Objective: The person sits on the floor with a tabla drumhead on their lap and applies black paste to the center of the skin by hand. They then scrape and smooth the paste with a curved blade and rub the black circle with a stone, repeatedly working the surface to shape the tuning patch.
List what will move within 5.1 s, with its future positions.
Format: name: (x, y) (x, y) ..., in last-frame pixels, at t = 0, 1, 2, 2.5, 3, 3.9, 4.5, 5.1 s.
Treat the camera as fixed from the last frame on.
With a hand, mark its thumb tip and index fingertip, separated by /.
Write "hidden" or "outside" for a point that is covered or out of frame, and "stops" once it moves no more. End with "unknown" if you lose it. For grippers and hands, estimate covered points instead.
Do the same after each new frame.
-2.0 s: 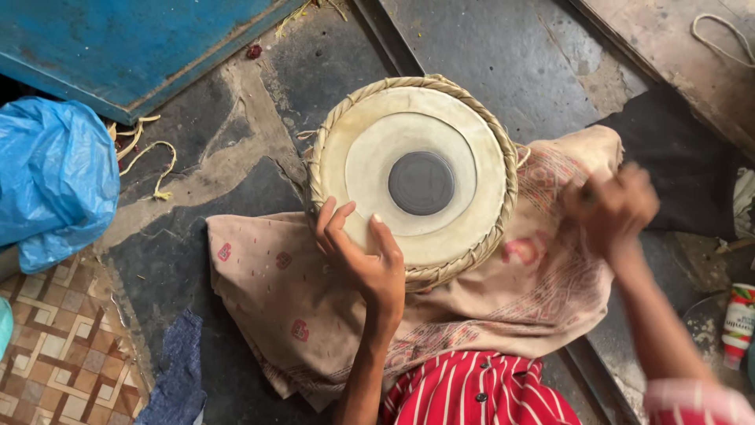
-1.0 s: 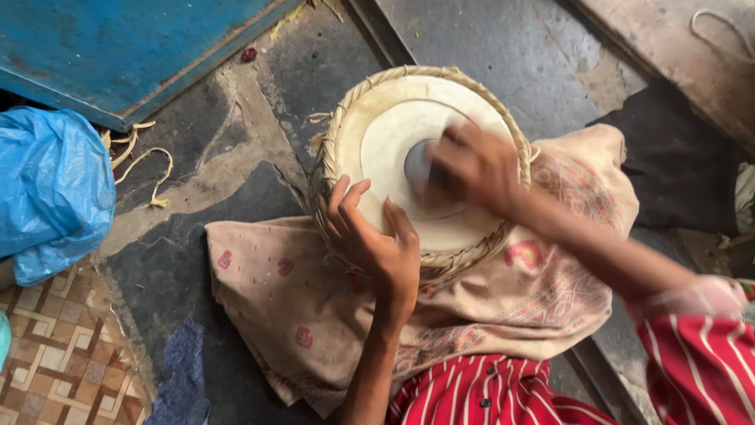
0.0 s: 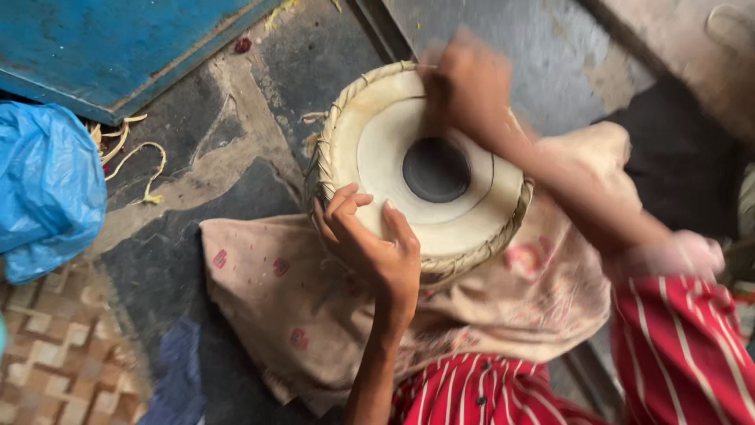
tabla drum with cream skin and black center: (422, 169) (415, 181) (407, 196) (407, 199) (406, 198) (391, 209) stops
smooth black rubbing stone: (434, 90) (412, 70) (377, 284) (350, 213) (344, 195) hidden hidden hidden
left hand: (386, 207)/(367, 199) (375, 226)/(344, 223) (400, 279)/(362, 262) (352, 197)/(344, 192) (359, 180)/(343, 178) (359, 146)/(360, 135) (335, 119)/(322, 108) (382, 152)/(384, 149)
right hand: (411, 82)/(428, 87) (393, 61)/(410, 67) (450, 224)/(435, 195) (500, 222)/(529, 175) (489, 202)/(515, 145) (457, 258)/(496, 210) (463, 257)/(498, 208) (464, 254)/(498, 206)

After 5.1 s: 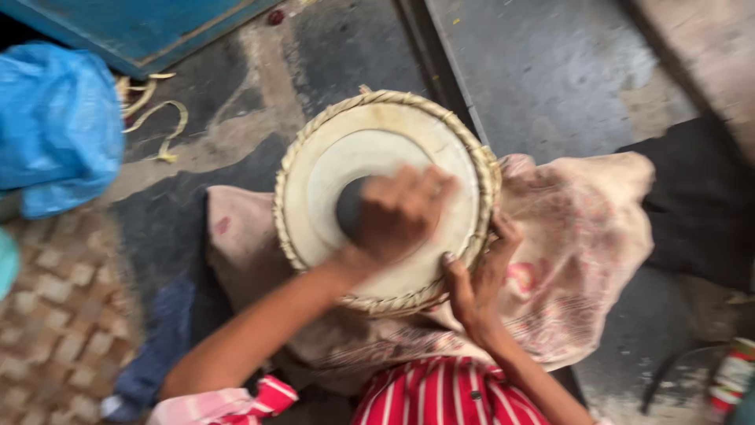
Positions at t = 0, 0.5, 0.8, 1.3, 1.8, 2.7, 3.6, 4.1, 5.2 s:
tabla drum with cream skin and black center: (386, 202) (389, 204) (390, 203) (384, 201) (387, 201) (404, 207) stops
left hand: (385, 146)/(388, 143) (347, 102)/(347, 88) (347, 109)/(341, 86) (338, 97)/(339, 98) (329, 97)/(329, 98) (392, 152)/(392, 151) (423, 175)/(423, 172) (356, 96)/(354, 91) (392, 133)/(389, 127)
right hand: (453, 262)/(496, 219) (448, 253)/(493, 211) (450, 250)/(490, 208) (454, 256)/(495, 211) (453, 251)/(492, 208) (464, 280)/(508, 243) (443, 299)/(493, 262) (441, 290)/(494, 257) (436, 286)/(492, 257)

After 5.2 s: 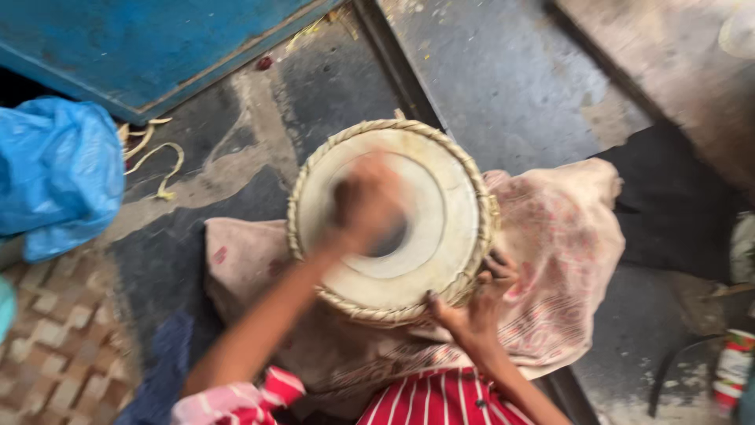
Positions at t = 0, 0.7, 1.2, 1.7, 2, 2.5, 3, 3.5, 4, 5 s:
left hand: (375, 155)/(373, 150) (394, 183)/(392, 175) (348, 137)/(345, 130) (400, 191)/(398, 181) (384, 171)/(382, 162) (348, 149)/(343, 139) (390, 196)/(387, 184) (325, 138)/(317, 127) (385, 210)/(382, 197) (356, 284)/(335, 277)
right hand: (429, 299)/(479, 265) (438, 292)/(500, 263) (432, 292)/(476, 259) (436, 290)/(495, 263) (435, 292)/(476, 263) (436, 293)/(487, 261) (437, 300)/(477, 264) (430, 293)/(479, 251) (438, 294)/(494, 260) (427, 285)/(426, 254)

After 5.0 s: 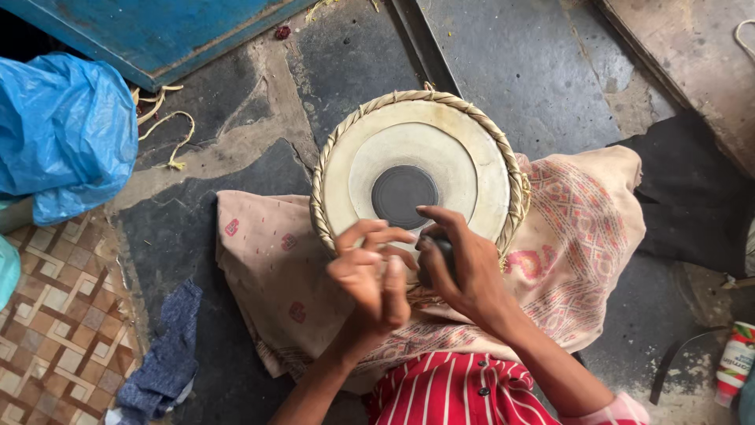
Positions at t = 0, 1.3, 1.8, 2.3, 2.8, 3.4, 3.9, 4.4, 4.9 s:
tabla drum with cream skin and black center: (419, 195) (414, 190) (428, 161) (423, 150) (420, 159) (419, 157) (409, 169) (413, 163) (415, 174)
smooth black rubbing stone: (436, 251) (408, 190) (451, 71) (435, 134) (428, 145) (427, 149) (459, 73) (439, 103) (407, 198)
left hand: (387, 255)/(366, 247) (330, 224)/(273, 200) (410, 217)/(406, 190) (400, 211)/(400, 185) (393, 225)/(393, 196) (388, 225)/(387, 198) (375, 228)/(380, 199) (387, 224)/(379, 198) (397, 270)/(393, 243)
right hand: (449, 262)/(449, 231) (404, 180)/(415, 165) (430, 80)/(440, 81) (432, 103)/(443, 96) (420, 113)/(436, 113) (421, 125)/(421, 102) (454, 56)/(462, 65) (449, 67)/(456, 66) (411, 179)/(411, 162)

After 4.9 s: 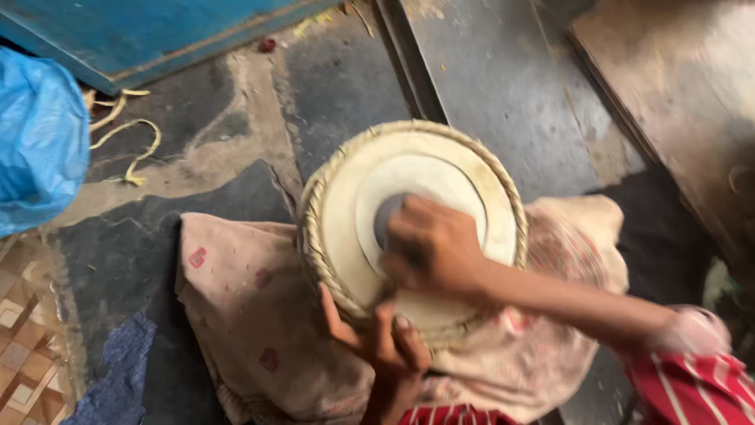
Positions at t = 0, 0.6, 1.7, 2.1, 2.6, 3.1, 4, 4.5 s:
tabla drum with cream skin and black center: (414, 230) (410, 239) (404, 239) (401, 239) (402, 235) (401, 236) (385, 235) (394, 232)
smooth black rubbing stone: (403, 255) (405, 269) (422, 210) (399, 228) (402, 214) (442, 111) (409, 129) (401, 143)
left hand: (389, 336)/(384, 302) (357, 278)/(306, 245) (362, 269)/(332, 247) (369, 267)/(336, 253) (366, 268)/(333, 251) (374, 257)/(343, 244) (358, 261)/(330, 248) (367, 262)/(336, 256)
right hand: (408, 234)/(410, 216) (407, 245)/(407, 228) (418, 187)/(421, 171) (402, 200)/(401, 183) (396, 189)/(399, 175) (420, 146)/(426, 139) (396, 134)/(408, 124) (386, 137)/(398, 134)

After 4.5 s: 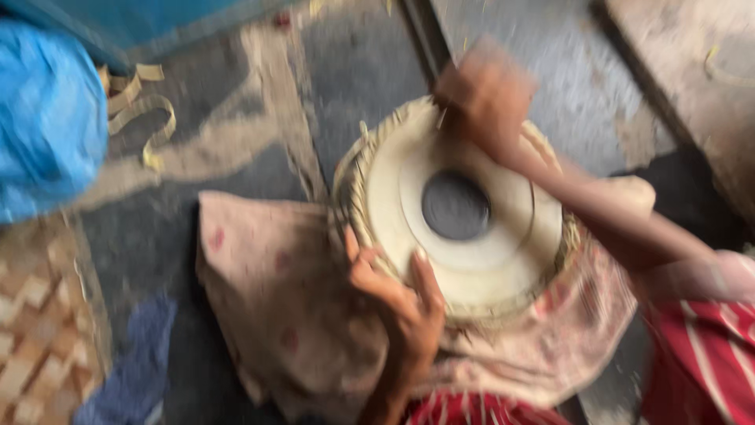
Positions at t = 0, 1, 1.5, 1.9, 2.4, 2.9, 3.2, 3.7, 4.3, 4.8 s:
tabla drum with cream skin and black center: (458, 208) (442, 232) (447, 228) (449, 226) (443, 228) (438, 226) (417, 226) (391, 225) (388, 216) (387, 219)
smooth black rubbing stone: (459, 100) (485, 133) (472, 140) (397, 290) (405, 262) hidden hidden hidden hidden hidden
left hand: (423, 244)/(384, 237) (387, 291)/(332, 276) (427, 294)/(362, 267) (434, 281)/(378, 254) (426, 244)/(407, 240) (390, 188)/(392, 169) (403, 194)/(405, 178) (377, 224)/(382, 206) (353, 201)/(354, 185) (382, 206)/(384, 190)
right hand: (439, 93)/(455, 89) (481, 89)/(488, 112) (456, 109)/(468, 108) (449, 217)/(424, 184) (560, 251)/(569, 202) (531, 268)/(547, 203) (515, 266)/(514, 217) (485, 270)/(481, 226) (483, 250)/(481, 214) (485, 259)/(487, 221)

